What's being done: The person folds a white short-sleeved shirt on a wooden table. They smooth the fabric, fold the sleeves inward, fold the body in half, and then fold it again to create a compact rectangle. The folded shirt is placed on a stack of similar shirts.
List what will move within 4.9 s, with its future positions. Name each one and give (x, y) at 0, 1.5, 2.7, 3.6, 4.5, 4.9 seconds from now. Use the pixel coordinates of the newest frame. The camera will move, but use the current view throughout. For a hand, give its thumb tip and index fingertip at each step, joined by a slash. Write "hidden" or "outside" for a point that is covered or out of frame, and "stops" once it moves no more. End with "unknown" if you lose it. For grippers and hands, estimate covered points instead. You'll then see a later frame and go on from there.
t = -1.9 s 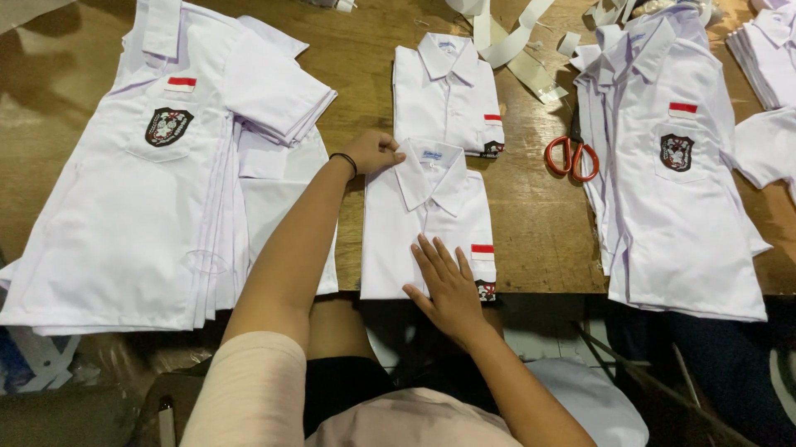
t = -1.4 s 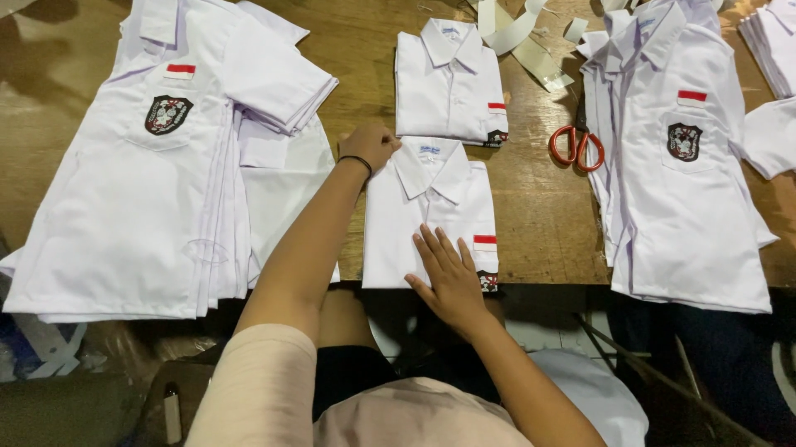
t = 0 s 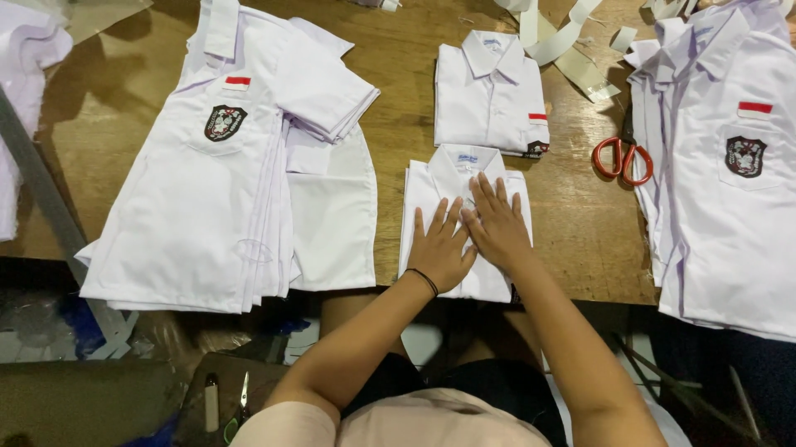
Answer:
folded white shirt: (466, 227) (466, 227) (466, 227) (466, 227) (469, 227) (481, 212)
left hand: (475, 247)/(474, 213) (475, 245)/(469, 219) (478, 244)/(472, 216) (476, 240)/(467, 208) (417, 209)/(400, 192) (426, 196)/(420, 170)
right hand: (461, 210)/(472, 181) (420, 193)/(423, 173) (439, 178)/(436, 158) (478, 224)/(482, 202) (527, 217)/(522, 219) (540, 212)/(534, 202)

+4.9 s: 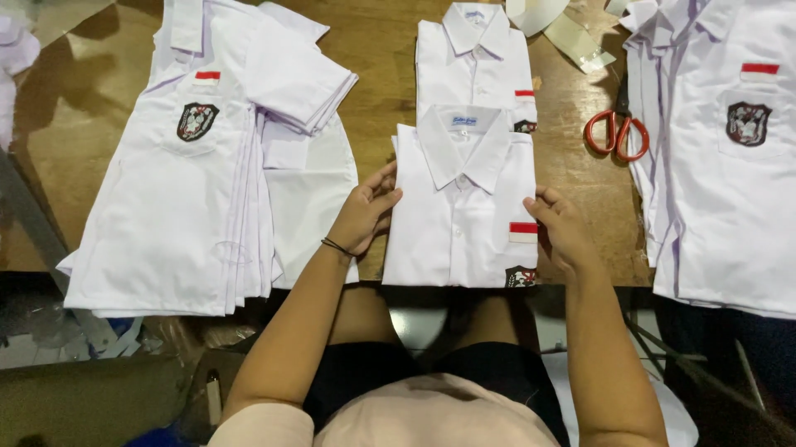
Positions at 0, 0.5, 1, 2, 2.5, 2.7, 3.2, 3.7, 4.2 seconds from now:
folded white shirt: (463, 205) (494, 72) (481, 69) (477, 69) stops
left hand: (404, 191)/(398, 163) (424, 57)/(422, 27) (427, 56)/(423, 32) (427, 63)/(413, 54) (422, 97)/(416, 78) (451, 124)/(450, 97) (479, 41)/(469, 13) (473, 52)/(460, 28) (444, 67)/(425, 47)
right hand: (525, 201)/(520, 189) (566, 68)/(564, 51) (540, 65)/(534, 57) (525, 79)/(531, 74) (525, 103)/(535, 82) (490, 115)/(500, 93) (489, 43)/(502, 19) (476, 47)/(490, 29) (495, 63)/(510, 52)

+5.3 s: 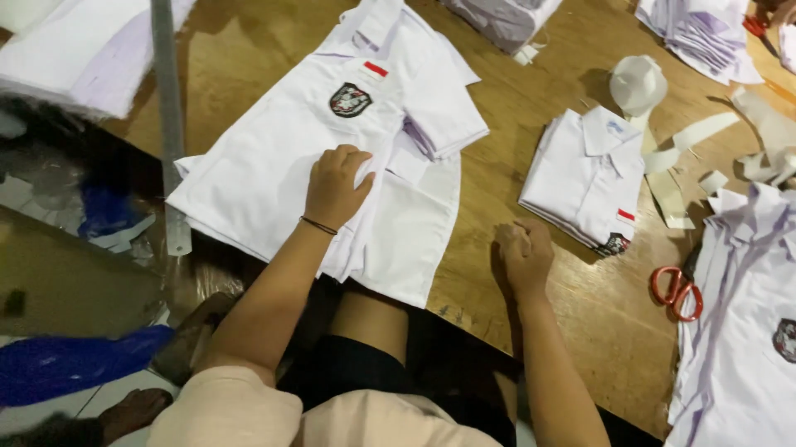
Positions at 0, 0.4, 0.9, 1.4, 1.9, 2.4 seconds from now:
unfolded white short-sleeved shirt: (317, 139) (317, 139) (322, 148) (326, 142) (326, 139) (380, 146)
left hand: (370, 176)/(367, 159) (363, 169)/(362, 168) (360, 177)/(358, 169) (394, 127)/(383, 115) (387, 110)/(387, 109) (455, 191)/(464, 187)
right hand: (516, 228)/(516, 224) (416, 169)/(411, 163) (393, 132)/(399, 133) (403, 110)/(409, 101) (409, 107)/(406, 122) (500, 128)/(468, 120)

